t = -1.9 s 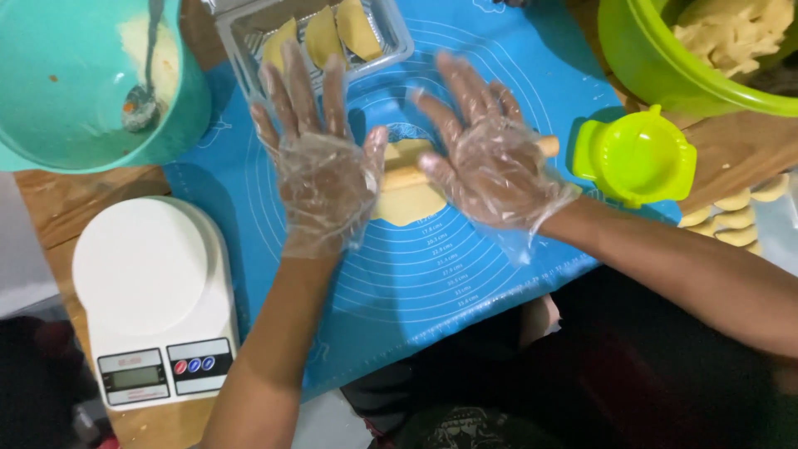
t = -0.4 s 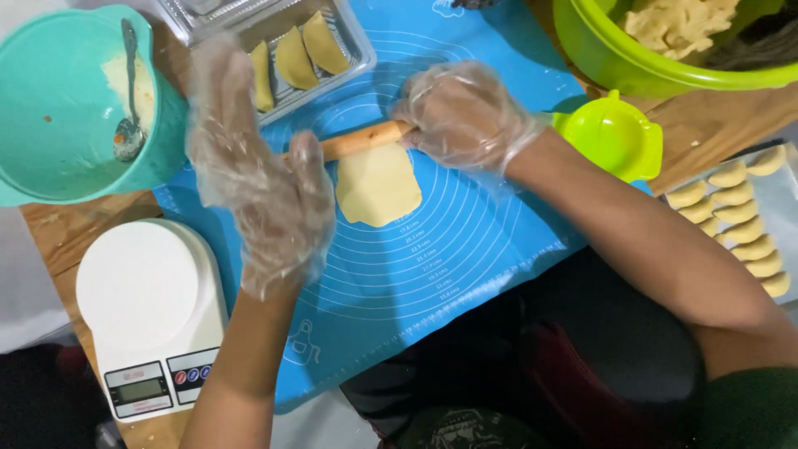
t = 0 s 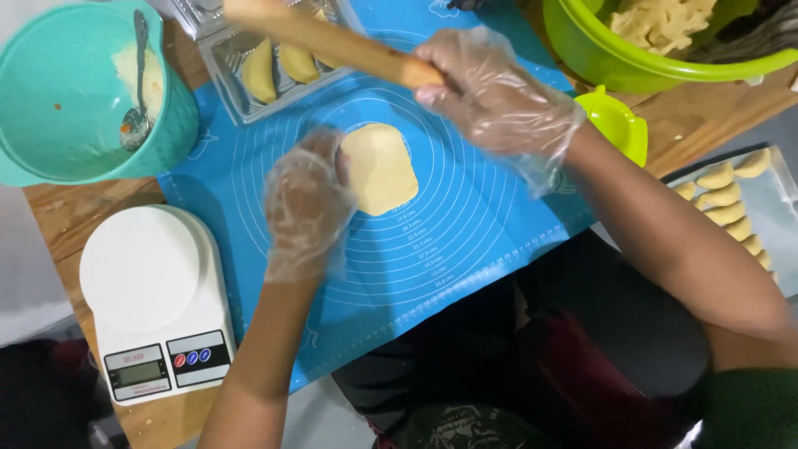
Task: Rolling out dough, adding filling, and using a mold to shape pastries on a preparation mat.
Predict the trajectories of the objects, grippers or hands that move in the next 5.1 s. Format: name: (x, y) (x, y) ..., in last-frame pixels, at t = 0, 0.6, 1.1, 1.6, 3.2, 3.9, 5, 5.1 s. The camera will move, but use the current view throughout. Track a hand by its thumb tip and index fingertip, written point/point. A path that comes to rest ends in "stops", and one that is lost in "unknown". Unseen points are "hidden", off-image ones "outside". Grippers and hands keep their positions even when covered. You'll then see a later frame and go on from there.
wooden rolling pin: (405, 70) (413, 61) (392, 108) (384, 181) (406, 129) (417, 53) (397, 98) (398, 145)
flat dough sheet: (379, 168) (387, 178) (377, 193) (377, 193) (377, 193) (391, 186) (357, 180) (357, 180)
left hand: (346, 151)/(333, 156) (388, 147)/(380, 147) (278, 164)/(269, 149) (355, 146)/(305, 94) (320, 63)/(271, 6) (370, 161)/(360, 131) (249, 153)/(253, 147) (218, 135)/(209, 114)
right hand: (416, 81)/(418, 83) (429, 86)/(428, 77) (409, 126)/(410, 117) (383, 167)/(385, 118) (415, 34)/outside (439, 68)/(425, 52) (415, 100)/(403, 88) (391, 139)/(390, 130)

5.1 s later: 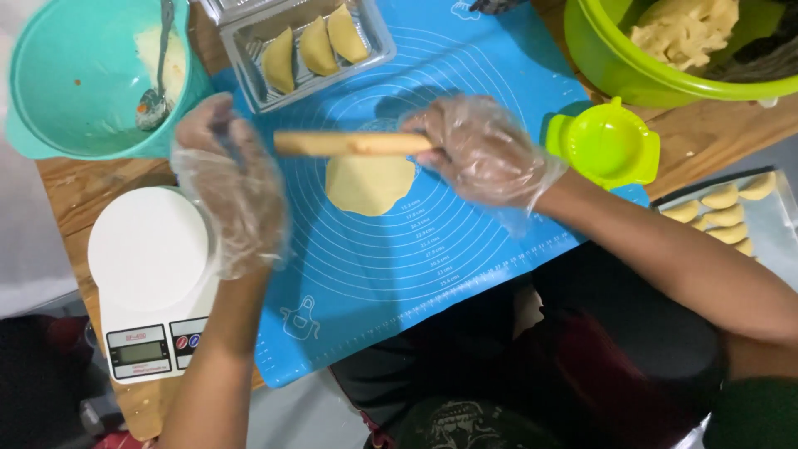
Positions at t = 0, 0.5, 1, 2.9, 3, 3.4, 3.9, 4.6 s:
wooden rolling pin: (415, 143) (402, 152) (405, 128) (454, 29) (466, 27) (414, 132) (399, 151) (404, 123)
flat dough sheet: (369, 177) (369, 177) (369, 177) (401, 173) (414, 183) (380, 173) stops
left hand: (241, 121)/(233, 101) (373, 113)/(336, 50) (367, 68)/(342, 24) (354, 136)/(366, 152) (403, 147)/(392, 160) (256, 135)/(244, 118) (362, 107)/(320, 49) (365, 57)/(340, 18)
right hand: (408, 138)/(407, 128) (399, 139)/(393, 118) (414, 75)/(428, 28) (449, 48)/(452, 40) (455, 47)/(449, 4) (416, 128)/(405, 118) (397, 117)/(402, 56) (395, 59)/(441, 81)

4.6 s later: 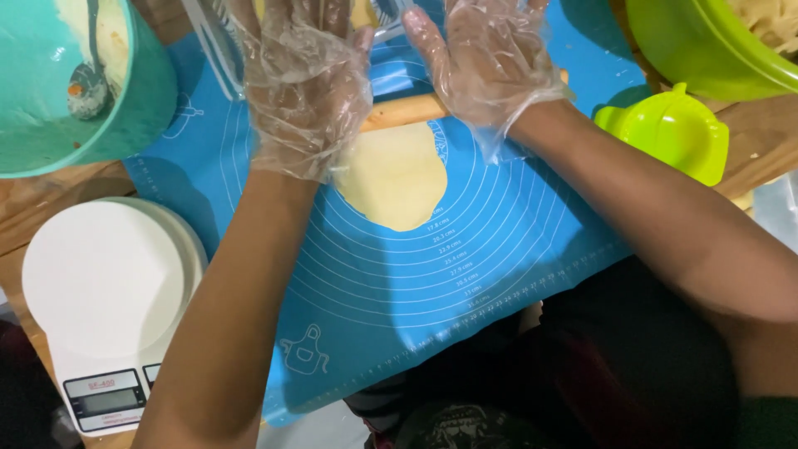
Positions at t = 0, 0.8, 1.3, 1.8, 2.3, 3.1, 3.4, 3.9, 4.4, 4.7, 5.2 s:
wooden rolling pin: (421, 109) (421, 116) (429, 100) (443, 64) (455, 124) (410, 151) (407, 125) (397, 105) (408, 110) (418, 114) (443, 92)
flat dough sheet: (391, 172) (391, 172) (395, 167) (411, 171) (367, 185) (367, 185) (367, 185) (367, 185) (367, 185) (370, 169) (370, 167)
left hand: (370, 20)/outside (328, 95)/(326, 58) (356, 154)/(335, 131) (388, 135)/(396, 132) (333, 245)/(324, 232) (342, 145)/(307, 74) (324, 102)/(328, 33) (338, 61)/outside (340, 184)/(311, 144) (333, 143)/(315, 130) (296, 121)/(314, 142)
right hand: (413, 25)/(469, 55) (445, 62)/(429, 29) (420, 111)/(418, 94) (451, 84)/(445, 86) (458, 140)/(452, 120) (396, 97)/(396, 17) (395, 57)/outside (399, 26)/outside (376, 103)/(376, 67) (383, 123)/(384, 101) (429, 101)/(411, 71)

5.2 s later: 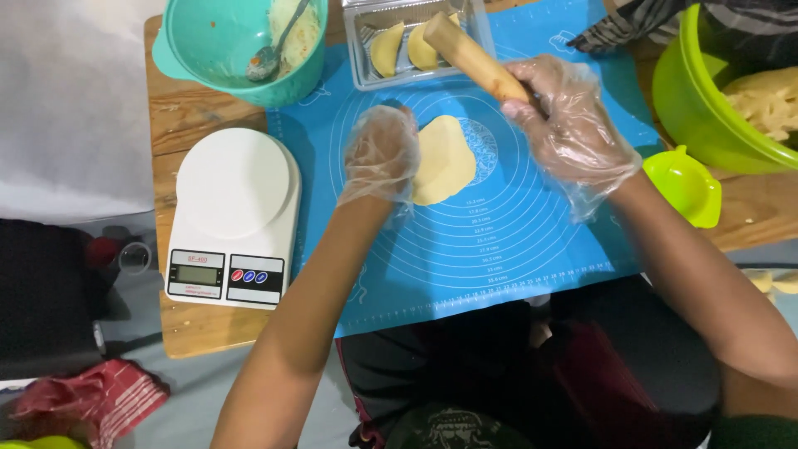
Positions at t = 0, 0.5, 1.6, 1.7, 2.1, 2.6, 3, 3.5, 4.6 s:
wooden rolling pin: (514, 95) (533, 84) (495, 142) (506, 131) (520, 103) (544, 93) (499, 161) (484, 153) (499, 119)
flat dough sheet: (438, 161) (446, 165) (443, 163) (445, 164) (450, 164) (482, 146) (460, 169) stops
left hand: (394, 116)/(400, 136) (394, 70)/(370, 70) (403, 154)/(383, 128) (420, 165)/(390, 138) (434, 149)/(427, 152) (461, 137)/(454, 111) (397, 106)/(393, 77) (460, 98)/(437, 38) (434, 62)/(491, 28)
right hand: (504, 96)/(496, 80) (530, 85)/(523, 62) (486, 142)/(479, 129) (487, 134)/(479, 118) (511, 107)/(510, 89) (533, 100)/(533, 79) (485, 157)/(480, 144) (474, 109)/(494, 55) (498, 77)/(538, 30)

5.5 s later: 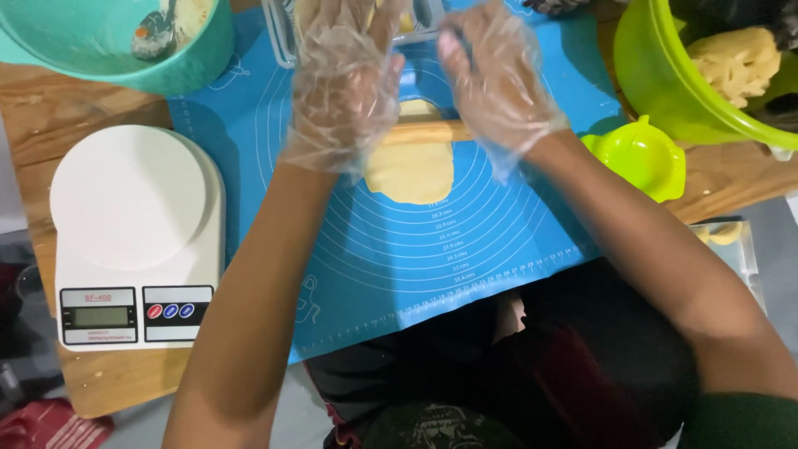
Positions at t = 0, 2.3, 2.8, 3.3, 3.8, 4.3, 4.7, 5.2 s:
wooden rolling pin: (430, 131) (448, 236) (453, 238) (433, 181) (446, 183) (453, 216) (444, 184) (443, 196)
left hand: (393, 54)/outside (394, 253)/(383, 201) (401, 254)/(382, 208) (380, 141)/(355, 83) (393, 147)/(352, 92) (414, 243)/(372, 186) (393, 162)/(357, 105) (362, 171)/(344, 123)
right hand: (445, 45)/(445, 26) (478, 225)/(482, 165) (469, 218)/(472, 156) (448, 118)/(483, 52) (451, 135)/(468, 66) (485, 205)/(491, 138) (458, 133)/(457, 74) (444, 141)/(450, 80)

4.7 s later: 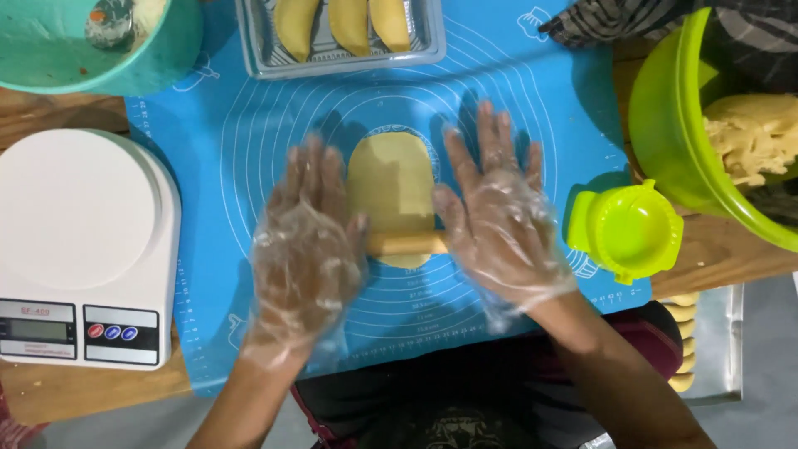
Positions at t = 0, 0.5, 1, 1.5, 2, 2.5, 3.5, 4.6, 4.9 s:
wooden rolling pin: (414, 244) (414, 253) (409, 296) (399, 222) (401, 250) (408, 242) (410, 231) (409, 166) (412, 186)
left hand: (363, 213)/(329, 147) (330, 216)/(312, 167) (350, 308)/(314, 246) (341, 160)/(325, 87) (330, 227)/(317, 162) (361, 194)/(321, 131) (369, 186)/(327, 123) (382, 57)/outside (373, 109)/(308, 36)
right hand: (436, 193)/(446, 123) (423, 193)/(438, 127) (438, 242)/(447, 184) (427, 125)/(441, 55) (423, 188)/(437, 120) (479, 201)/(466, 129) (440, 191)/(454, 126) (445, 72)/(482, 11) (442, 121)/(463, 55)

